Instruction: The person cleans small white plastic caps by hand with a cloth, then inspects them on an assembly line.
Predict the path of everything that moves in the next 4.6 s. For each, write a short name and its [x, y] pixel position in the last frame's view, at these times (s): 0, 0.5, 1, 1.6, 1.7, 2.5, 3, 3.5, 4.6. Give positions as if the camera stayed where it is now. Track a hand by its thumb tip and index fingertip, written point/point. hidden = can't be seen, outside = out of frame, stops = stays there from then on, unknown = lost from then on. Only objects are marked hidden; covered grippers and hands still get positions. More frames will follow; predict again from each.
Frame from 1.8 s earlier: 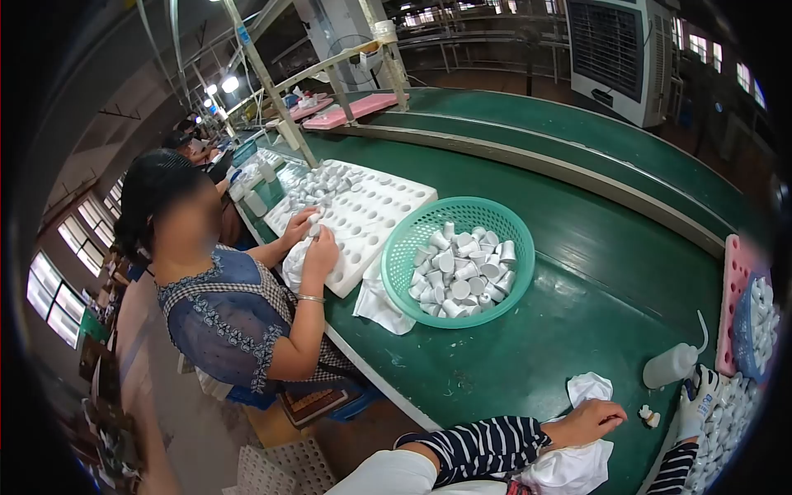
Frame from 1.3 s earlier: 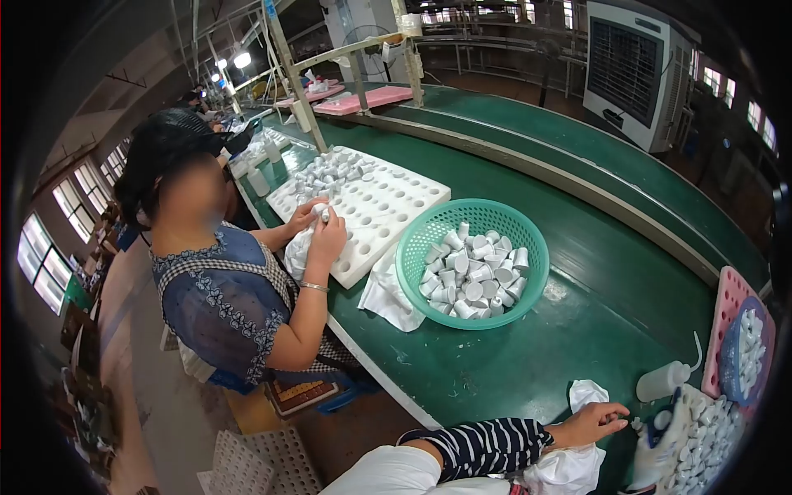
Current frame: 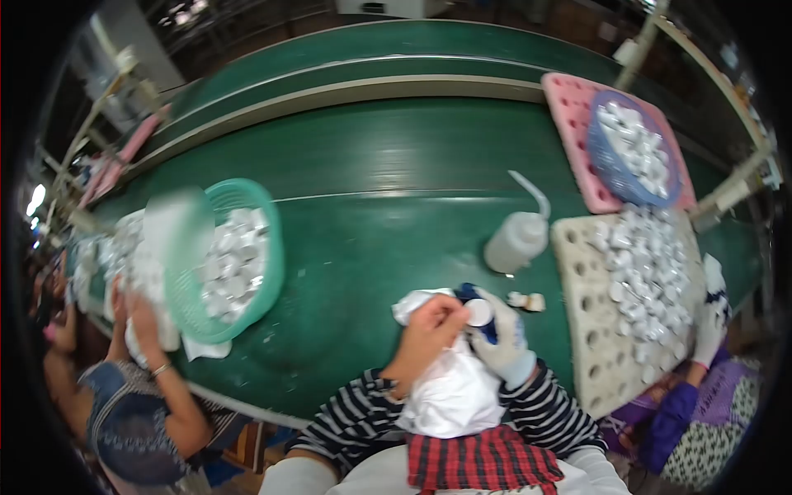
small white plastic cap: [478, 312] [470, 316] [470, 323] [468, 326] [467, 327] [463, 327] [470, 322] stops
left hand: [465, 312]/[463, 311] [457, 316]/[469, 303] [465, 316]/[474, 306] [465, 320]/[474, 313] [466, 323]/[472, 317] [457, 310]/[465, 312] [472, 336]/[472, 312] [477, 334]/[476, 308] [470, 326]/[470, 305]

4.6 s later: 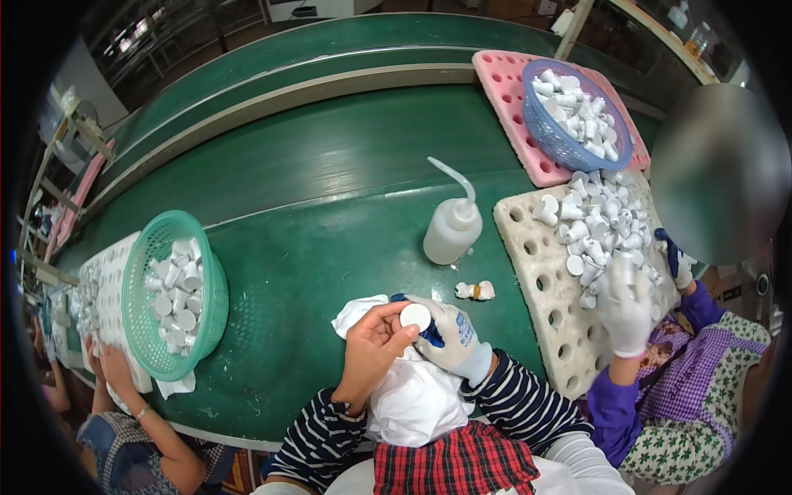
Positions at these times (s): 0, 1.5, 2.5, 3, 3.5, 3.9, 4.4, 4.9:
small white plastic cap: [415, 318] [399, 328] [408, 322] [412, 319] [407, 324] [397, 338] [402, 319] [403, 309]
left hand: [413, 328]/[410, 306] [384, 291]/[389, 287] [341, 80]/[336, 84] [314, 50]/[313, 52] [193, 213]/[192, 200] [415, 336]/[395, 323] [389, 310]/[392, 309] [398, 329]/[402, 295]
right hand: [411, 335]/[404, 300] [400, 346]/[397, 308] [412, 326]/[408, 292] [416, 323]/[409, 291] [410, 344]/[400, 299] [396, 354]/[392, 325] [393, 341]/[394, 304] [400, 325]/[397, 294]

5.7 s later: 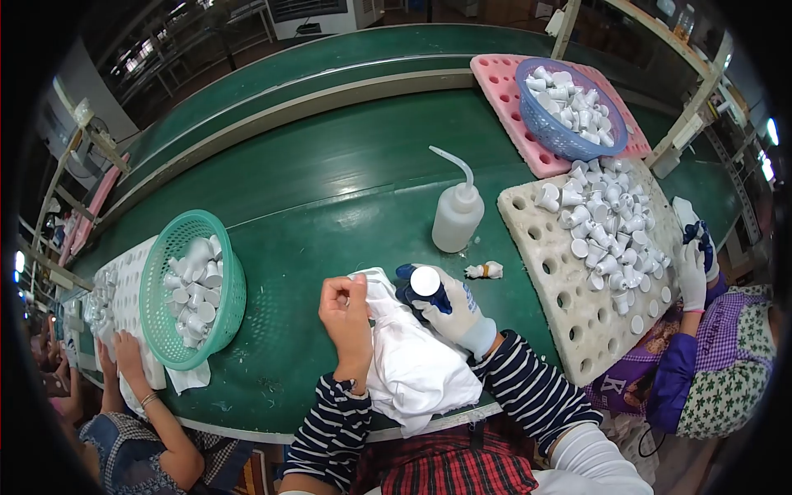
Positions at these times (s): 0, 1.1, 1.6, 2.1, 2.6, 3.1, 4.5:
small white plastic cap: [424, 281] [409, 297] [412, 294] [393, 292] [406, 289] stops
left hand: [357, 277]/[357, 284] [392, 292]/[402, 285] [429, 309]/[417, 290] [407, 301]/[394, 276] [409, 300]/[401, 279] [376, 285]/[396, 281] [405, 304]/[398, 280]
right hand: [412, 301]/[408, 270] [405, 313]/[401, 281] [407, 317]/[397, 283] [430, 286]/[412, 273] [423, 311]/[413, 266] [423, 290]/[406, 283] [420, 320]/[414, 269]

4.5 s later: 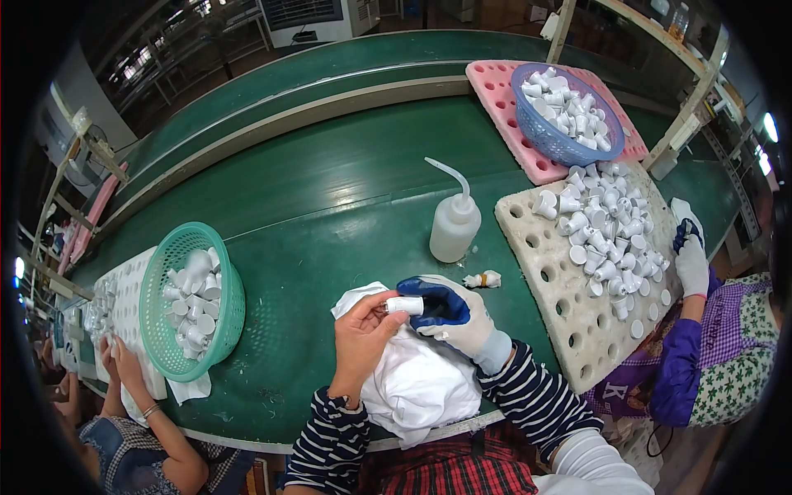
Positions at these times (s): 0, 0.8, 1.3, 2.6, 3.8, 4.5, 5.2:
left hand: [403, 316]/[396, 292] [404, 324]/[401, 296] [385, 306]/[396, 294] [407, 303]/[403, 283] [420, 333]/[417, 332] [435, 329]/[431, 322] [402, 294]/[406, 284]
right hand: [418, 331]/[411, 281] [422, 322]/[407, 296] [418, 331]/[410, 280] [412, 326]/[407, 285] [447, 359]/[457, 317] [617, 290]/[625, 263] [442, 317]/[433, 312]

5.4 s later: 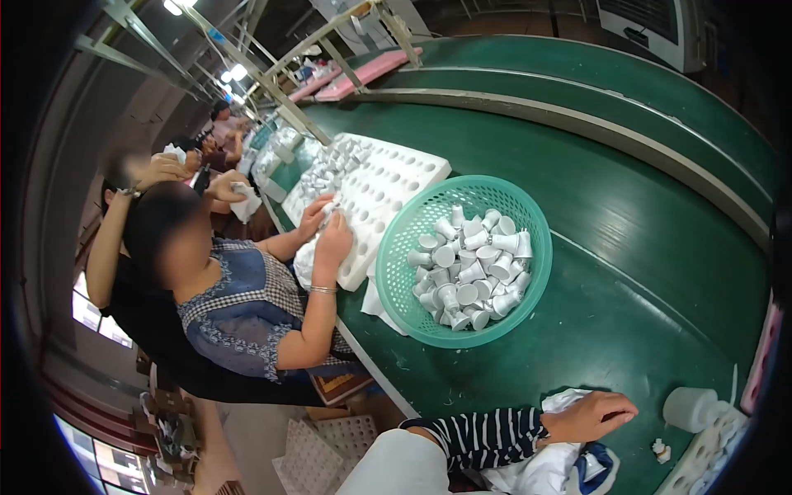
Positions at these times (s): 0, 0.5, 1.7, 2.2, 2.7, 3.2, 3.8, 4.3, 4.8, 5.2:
small white plastic cap: [593, 467] [612, 455] [628, 437] [624, 436] [629, 435] [622, 435] [626, 437] [628, 433] [630, 435] [628, 427]
left hand: [627, 416]/[633, 411] [626, 428]/[628, 424] [630, 429]/[639, 426] [637, 438]/[633, 433] [620, 442]/[636, 424] [631, 421]/[631, 423] [620, 443]/[637, 428] [625, 423]/[629, 422] [615, 440]/[637, 424] [625, 440]/[637, 419]
right hand: [576, 468]/[606, 451] [599, 447]/[617, 432] [622, 442]/[643, 418] [619, 441]/[638, 416] [623, 442]/[644, 417] [610, 444]/[638, 418] [615, 443]/[639, 418] stops

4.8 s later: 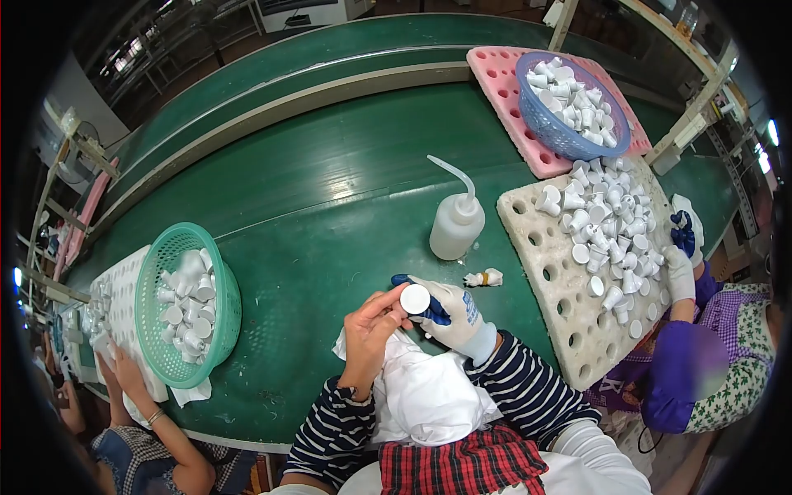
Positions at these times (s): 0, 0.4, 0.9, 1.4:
small white plastic cap: [415, 298] [396, 296] [410, 312] [411, 304]
left hand: [401, 316]/[405, 286] [408, 307]/[397, 283] [420, 325]/[411, 300] [410, 315]/[402, 290]
right hand: [414, 317]/[405, 276] [413, 315]/[405, 275] [427, 312]/[411, 296] [429, 308]/[411, 291]

